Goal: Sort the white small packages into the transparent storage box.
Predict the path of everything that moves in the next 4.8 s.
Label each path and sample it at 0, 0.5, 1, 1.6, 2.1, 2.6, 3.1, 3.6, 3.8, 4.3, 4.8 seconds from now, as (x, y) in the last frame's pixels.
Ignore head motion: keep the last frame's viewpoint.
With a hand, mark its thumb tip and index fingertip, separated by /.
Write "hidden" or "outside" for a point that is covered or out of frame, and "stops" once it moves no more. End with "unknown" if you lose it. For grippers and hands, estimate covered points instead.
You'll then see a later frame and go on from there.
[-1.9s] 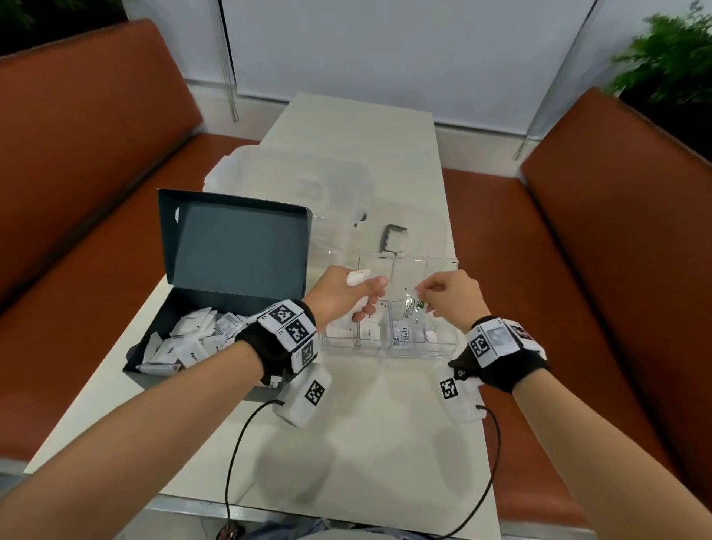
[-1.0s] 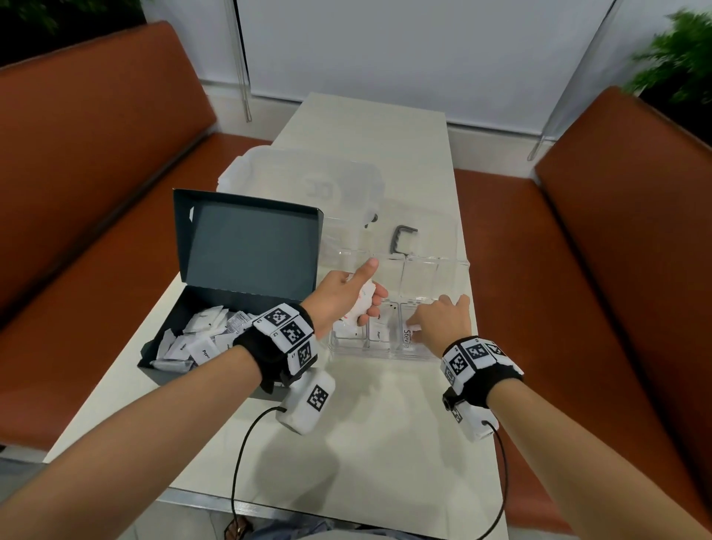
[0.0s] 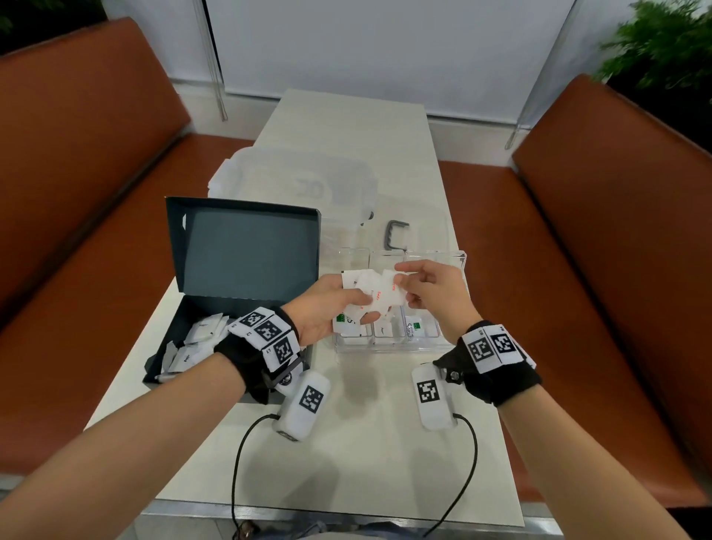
bunch of white packets: (367, 292) (353, 290) (341, 285) (349, 283) (377, 275) (388, 278) (389, 277) (395, 294) (389, 293) (372, 287) (381, 286)
white packet with red print: hidden (383, 291) (389, 285) (385, 289) (456, 284) (452, 300) (449, 315) (445, 330) stops
white packet with red print: hidden hidden hidden hidden hidden hidden hidden (425, 288) (441, 278) (403, 294) (408, 297)
left hand: (373, 301)/(383, 290) (369, 300)/(372, 291) (369, 298)/(366, 287) (379, 289)/(373, 281) (402, 277)/(394, 273) (413, 281)/(403, 277) (410, 278)/(404, 275) (400, 280)/(416, 285) (400, 287)/(407, 284) (397, 288)/(394, 284) (404, 296)/(402, 286)
right hand: (398, 278)/(397, 271) (389, 284)/(385, 280) (400, 277)/(392, 271) (395, 286)/(394, 279) (455, 286)/(456, 278) (440, 321)/(440, 317) (436, 320)/(434, 308) (430, 270)/(428, 270) (444, 259)/(436, 254) (408, 283)/(410, 276) (408, 286)/(413, 281)

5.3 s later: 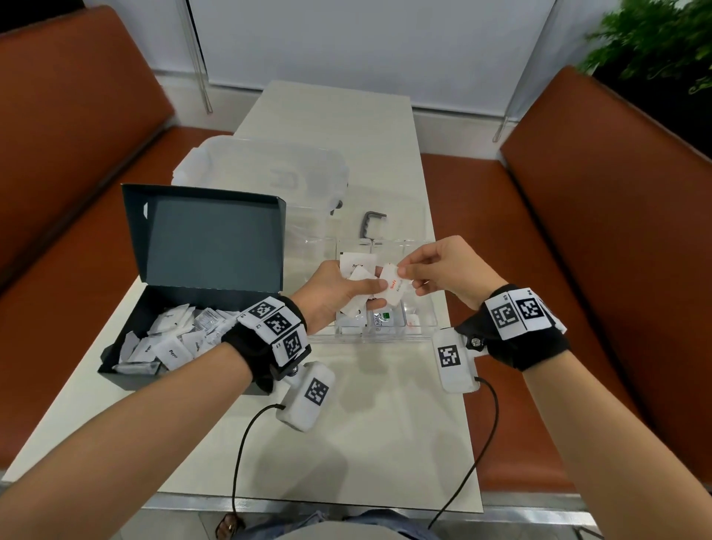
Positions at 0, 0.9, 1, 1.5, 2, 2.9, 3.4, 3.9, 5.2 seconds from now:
bunch of white packets: (357, 275) (357, 280) (356, 281) (364, 287) (363, 287) (355, 281) (354, 282) (350, 282) (363, 296)
white packet with red print: (394, 284) (412, 315) (413, 316) (414, 322) (414, 322) (414, 322) hidden hidden hidden
white packet with red print: hidden hidden hidden hidden (390, 272) (387, 277) (417, 308) (413, 316) (415, 323)
left hand: (385, 288)/(383, 276) (384, 283)/(384, 282) (381, 276)/(382, 280) (361, 263)/(380, 274) (384, 284)/(389, 281) (385, 296)/(379, 284) (380, 294)/(379, 282) (379, 290)/(376, 282) (372, 279)/(384, 279)
right hand: (398, 272)/(398, 271) (407, 311)/(406, 309) (407, 316)/(405, 309) (392, 262)/(390, 263) (400, 265)/(395, 262) (396, 271)/(394, 266) (422, 300)/(420, 297) (415, 315)/(412, 309) (414, 253)/(413, 248)

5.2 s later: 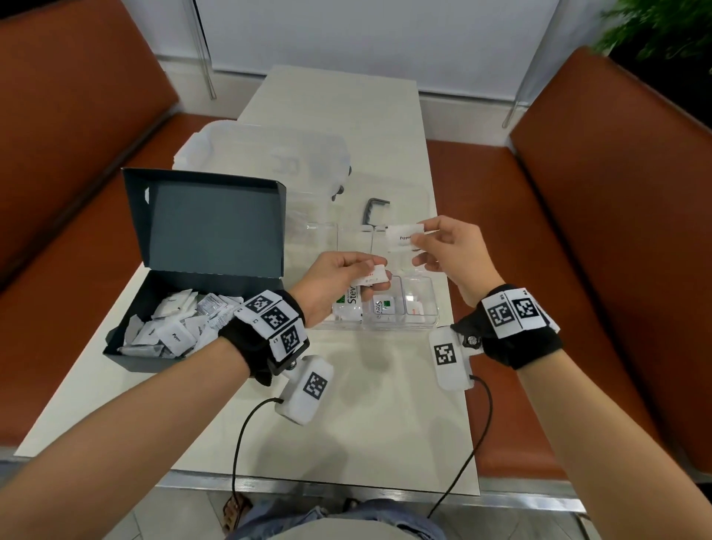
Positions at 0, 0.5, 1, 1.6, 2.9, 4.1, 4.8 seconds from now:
bunch of white packets: (363, 282) (319, 265) (304, 277) (308, 281) (364, 278) (346, 286) hidden
white packet with black print: (404, 236) (356, 289) (349, 299) hidden hidden hidden hidden
white Stevia packet: (350, 297) (307, 283) (294, 292) (301, 297) (354, 302) (345, 286) (368, 262)
left hand: (371, 265)/(384, 264) (321, 247)/(332, 244) (309, 255)/(321, 252) (319, 261)/(332, 257) (375, 258)/(388, 263) (341, 231)/(369, 252) (365, 249)/(374, 252)
right hand: (414, 238)/(414, 233) (360, 274)/(359, 274) (352, 298)/(347, 296) (351, 297)/(349, 301) (421, 291)/(414, 295) (356, 290)/(351, 285) (376, 268)/(381, 260)

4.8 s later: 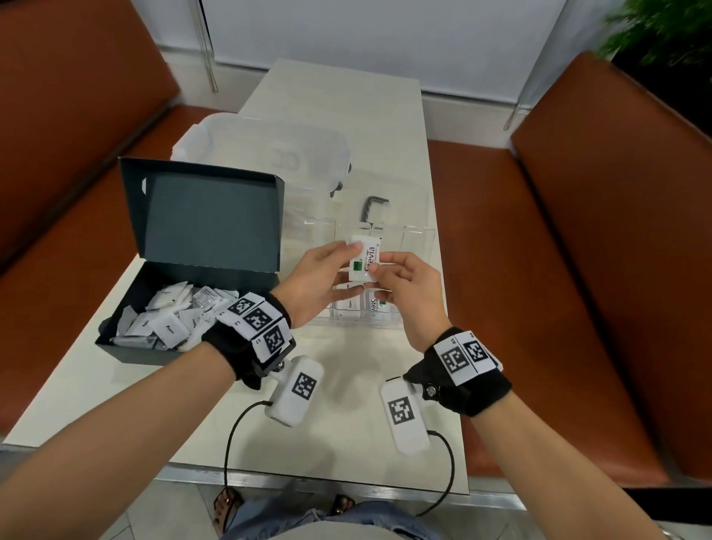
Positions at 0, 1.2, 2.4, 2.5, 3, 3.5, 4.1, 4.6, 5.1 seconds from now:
white Stevia packet: (364, 258) (376, 291) (378, 301) stops
handful of white packets: hidden hidden hidden hidden hidden hidden hidden (163, 304) (168, 250)
few white packets: hidden hidden hidden hidden hidden hidden hidden (200, 308) (222, 268)
left hand: (362, 246)/(371, 249) (352, 292)/(361, 290) (347, 312)/(352, 305) (346, 308)/(352, 303) (291, 262)/(299, 258) (166, 328)/(179, 303) (178, 337)/(202, 313) (179, 286)/(173, 296) (175, 241)/(182, 238)
right hand: (372, 265)/(377, 257) (388, 271)/(377, 275) (376, 301)/(374, 288) (377, 300)/(375, 287) (337, 233)/(331, 237) (222, 330)/(221, 317) (195, 349)/(199, 333) (198, 324)/(207, 318) (216, 274)/(221, 264)

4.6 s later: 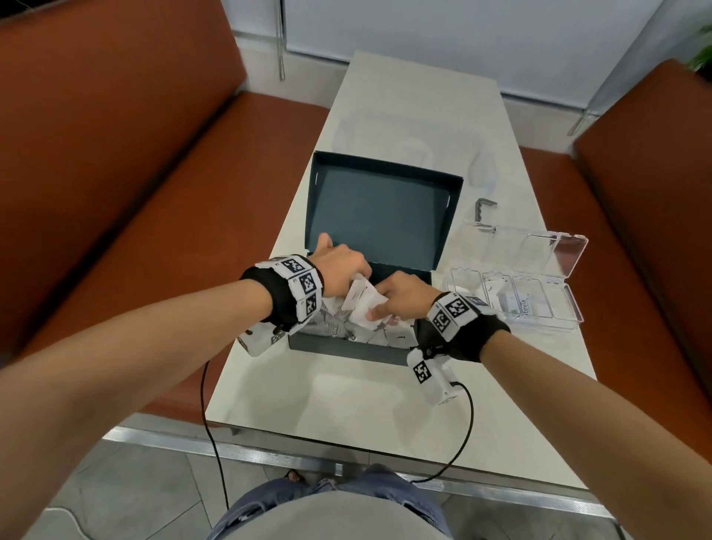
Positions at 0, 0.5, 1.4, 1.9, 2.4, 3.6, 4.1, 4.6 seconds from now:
handful of white packets: (337, 296) (351, 245) (371, 259) (426, 253) (485, 257) (432, 250) (437, 253) (454, 258)
few white packets: (365, 302) (405, 266) (378, 258) hidden hidden hidden hidden hidden
small white packet: hidden hidden hidden (463, 247) (532, 265) (467, 293) (469, 294) (474, 303)
left hand: (350, 280)/(349, 289) (363, 236)/(362, 233) (386, 232)/(405, 245) (456, 249)/(464, 233) (516, 274)/(510, 261) (454, 247)/(453, 241) (459, 250)/(458, 243) (460, 226)/(477, 244)
right hand: (366, 317)/(369, 312) (403, 271)/(399, 262) (378, 254)/(384, 241) (463, 238)/(466, 235) (524, 267)/(521, 256) (465, 299)/(457, 284) (463, 302)/(458, 294) (475, 256)/(478, 242)

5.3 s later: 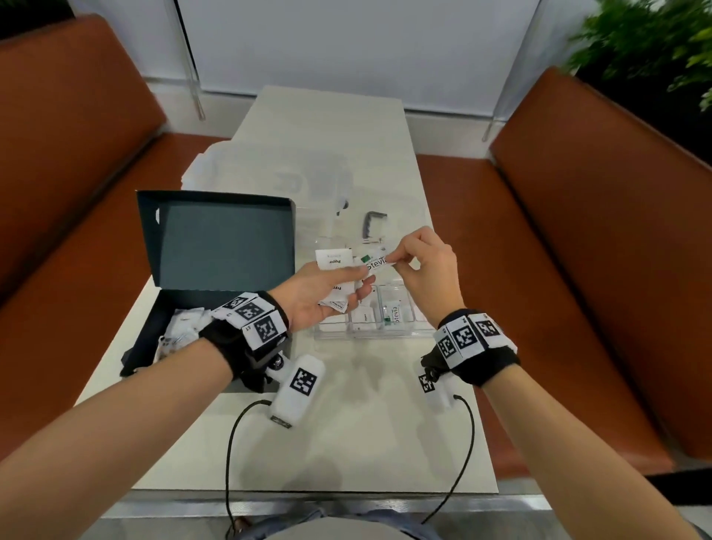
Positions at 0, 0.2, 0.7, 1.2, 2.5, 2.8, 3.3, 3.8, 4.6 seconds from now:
handful of white packets: (337, 277) (351, 271) (357, 271) (343, 272) (353, 285) (344, 278) (333, 279) (327, 274) (313, 279)
white Stevia packet: (374, 262) (392, 263) (402, 297) (389, 305) (393, 309) (393, 309) (393, 309) (393, 309) hidden
white packet with black print: hidden hidden hidden hidden hidden (389, 244) (363, 274) (362, 274) (361, 303)
left hand: (367, 270)/(369, 269) (378, 275)/(376, 268) (377, 275)/(377, 269) (365, 275)/(365, 270) (358, 242)/(381, 269) (356, 277)/(364, 265) (356, 251)/(361, 267) (352, 272)/(348, 266) (335, 280)/(332, 279)
right hand: (397, 261)/(390, 261) (422, 250)/(406, 244) (417, 295)/(414, 298) (402, 302)/(401, 299) (363, 261)/(365, 258) (396, 237)/(395, 236) (369, 272)/(370, 271) (367, 270)/(373, 272) (371, 291)/(364, 291)

